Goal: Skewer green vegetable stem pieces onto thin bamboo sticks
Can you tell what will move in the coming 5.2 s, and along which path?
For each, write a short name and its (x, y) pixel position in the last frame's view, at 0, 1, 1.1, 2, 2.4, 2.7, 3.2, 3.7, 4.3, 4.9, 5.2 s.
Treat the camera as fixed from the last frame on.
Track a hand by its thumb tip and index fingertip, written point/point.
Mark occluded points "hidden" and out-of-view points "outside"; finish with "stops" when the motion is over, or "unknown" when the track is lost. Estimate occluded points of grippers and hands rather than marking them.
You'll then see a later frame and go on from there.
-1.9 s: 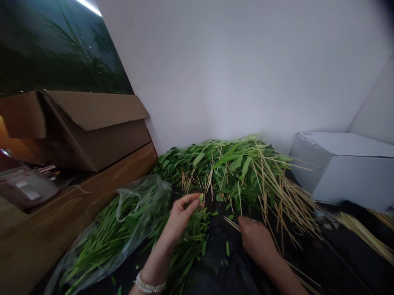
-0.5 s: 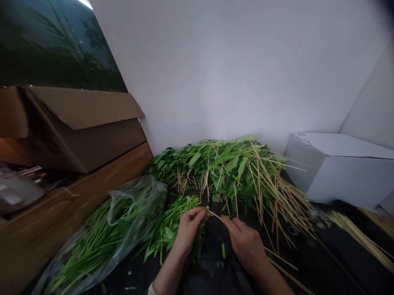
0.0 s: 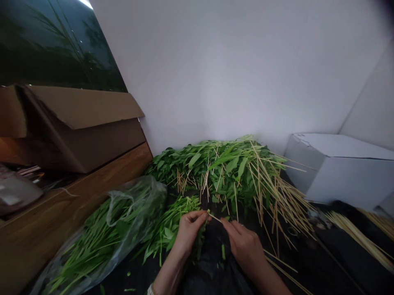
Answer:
leafy green vegetable stem: (204, 225) (220, 232) (219, 232) (217, 232) (217, 233) (216, 233) (216, 234) (215, 236) (216, 235) (217, 234) (218, 231)
leafy green vegetable stem: hidden hidden hidden (187, 211) (199, 222) (200, 223) (201, 224) (206, 232) (211, 234) (212, 233) (214, 230)
leafy green vegetable stem: hidden hidden hidden hidden hidden hidden hidden hidden hidden (181, 198) (191, 208)
left hand: (209, 213)/(210, 217) (197, 204)/(199, 205) (185, 194)/(185, 197) (195, 195)/(199, 191) (207, 212)/(207, 208) (207, 214)/(207, 209) (209, 215)/(208, 208) (213, 224)/(212, 225) (188, 196)/(189, 199) (182, 182)/(185, 181) (195, 196)/(196, 193)
right hand: (231, 230)/(221, 220) (231, 227)/(224, 226) (230, 228)/(224, 227) (229, 229)/(221, 227) (228, 230)/(220, 223) (228, 230)/(220, 224) (229, 230)/(220, 224) (227, 233)/(218, 227) (226, 232)/(219, 230) (227, 232)/(219, 230) (228, 230)/(220, 224)

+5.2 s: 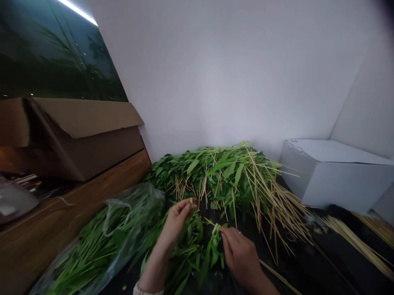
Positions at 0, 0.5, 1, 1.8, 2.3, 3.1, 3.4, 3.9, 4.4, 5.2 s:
leafy green vegetable stem: (189, 215) (196, 226) (198, 229) (202, 232) (211, 236) (207, 235) stops
leafy green vegetable stem: hidden hidden hidden hidden hidden hidden (188, 208) (190, 212) (199, 224) (200, 229)
left hand: (193, 202)/(195, 199) (202, 216)/(203, 215) (205, 220)/(204, 219) (208, 224)/(208, 226) (197, 205)/(199, 207) (192, 211)/(194, 207) (192, 197)/(193, 196) (196, 201)/(196, 197) (203, 215)/(206, 212) (206, 219)/(209, 219)

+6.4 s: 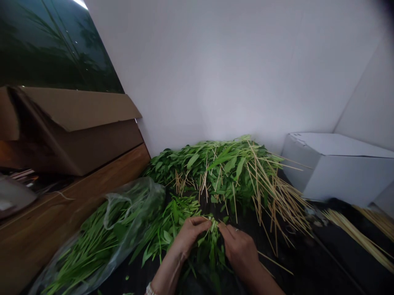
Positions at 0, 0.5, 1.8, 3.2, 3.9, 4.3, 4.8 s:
thin bamboo skewer: (241, 241) (245, 231) (244, 237) (241, 240) (220, 212) (235, 199) (229, 199)
leafy green vegetable stem: (205, 229) (217, 227) (209, 227) hidden hidden hidden hidden
leafy green vegetable stem: hidden hidden (196, 219) (200, 226) (190, 204) (217, 181) (210, 185)
left hand: (212, 222)/(213, 225) (190, 208)/(191, 206) (203, 211)/(203, 207) (207, 218)/(207, 220) (184, 203)/(190, 199) (199, 215)/(200, 206) (171, 207)/(154, 193)
right hand: (227, 234)/(218, 225) (236, 226)/(228, 219) (230, 229)/(222, 220) (227, 233)/(219, 224) (232, 224)/(226, 220) (242, 219)/(237, 215) (238, 220)/(232, 214)

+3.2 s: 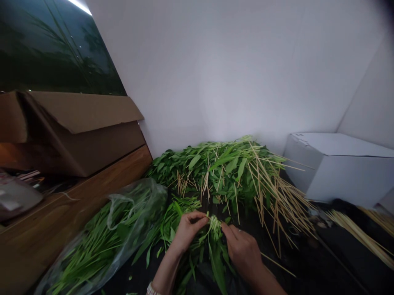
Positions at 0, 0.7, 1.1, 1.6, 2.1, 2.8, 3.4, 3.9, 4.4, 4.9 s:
thin bamboo skewer: (244, 241) (222, 213) (237, 199) (231, 200) (239, 204) (204, 169) (212, 151) (210, 159) hidden hidden
leafy green vegetable stem: (203, 226) (192, 205) (218, 182) (212, 186) (229, 182) (194, 136) hidden hidden hidden hidden
left hand: (209, 219)/(209, 221) (186, 203)/(192, 200) (201, 216)/(202, 207) (174, 208)/(157, 194) (231, 257)/(235, 242) (207, 208)/(206, 209) (208, 165)/(207, 167) (199, 180)/(200, 178) (201, 213)/(205, 212) (195, 211)/(197, 212)
right hand: (230, 234)/(221, 225) (234, 225)/(228, 221) (245, 220)/(239, 215) (240, 221)/(234, 215) (239, 226)/(233, 226) (231, 231)/(227, 216) (227, 231)/(222, 219) (236, 221)/(230, 218) (240, 234)/(238, 236) (240, 228)/(235, 229)

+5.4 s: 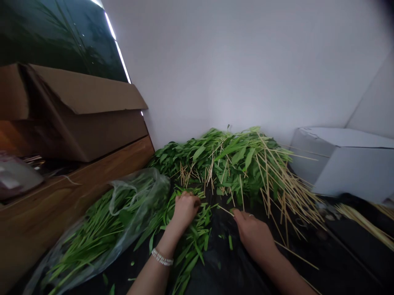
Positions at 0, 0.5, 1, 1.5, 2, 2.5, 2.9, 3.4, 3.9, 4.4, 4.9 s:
leafy green vegetable stem: (196, 206) (198, 197) (207, 205) (208, 206) (209, 207) (217, 218) (223, 212) (231, 208) (234, 218) (228, 217) (221, 213)
left hand: (197, 207)/(200, 206) (202, 189)/(199, 183) (212, 198)/(213, 194) (215, 201)/(214, 198) (216, 203)/(214, 198) (224, 215)/(222, 213) (217, 208)/(218, 208) (186, 182)/(188, 183) (207, 204)/(207, 203) (203, 194)/(204, 195) (213, 197)/(213, 193)
right hand: (240, 220)/(233, 217) (240, 217)/(235, 218) (238, 218)/(229, 209) (239, 219)/(229, 209) (237, 219)/(228, 211) (234, 222)/(226, 214) (239, 217)/(231, 211) (249, 211)/(242, 206) (249, 211)/(243, 206) (245, 213)/(239, 208) (241, 217)/(231, 209)

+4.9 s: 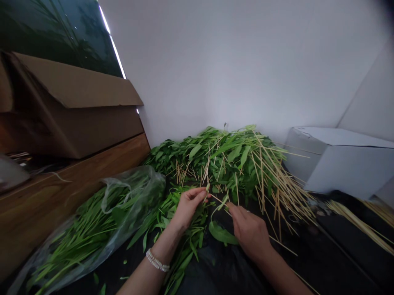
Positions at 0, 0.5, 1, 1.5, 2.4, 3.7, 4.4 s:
leafy green vegetable stem: (203, 200) (204, 201) (205, 204) (205, 203) (212, 211) (217, 210) (215, 209)
leafy green vegetable stem: hidden hidden hidden hidden hidden (190, 194) (203, 203)
left hand: (208, 192)/(208, 190) (211, 195)/(210, 192) (213, 199)/(212, 197) (210, 197)/(210, 195) (219, 207)/(220, 205) (196, 185)/(196, 181) (209, 194)/(210, 192)

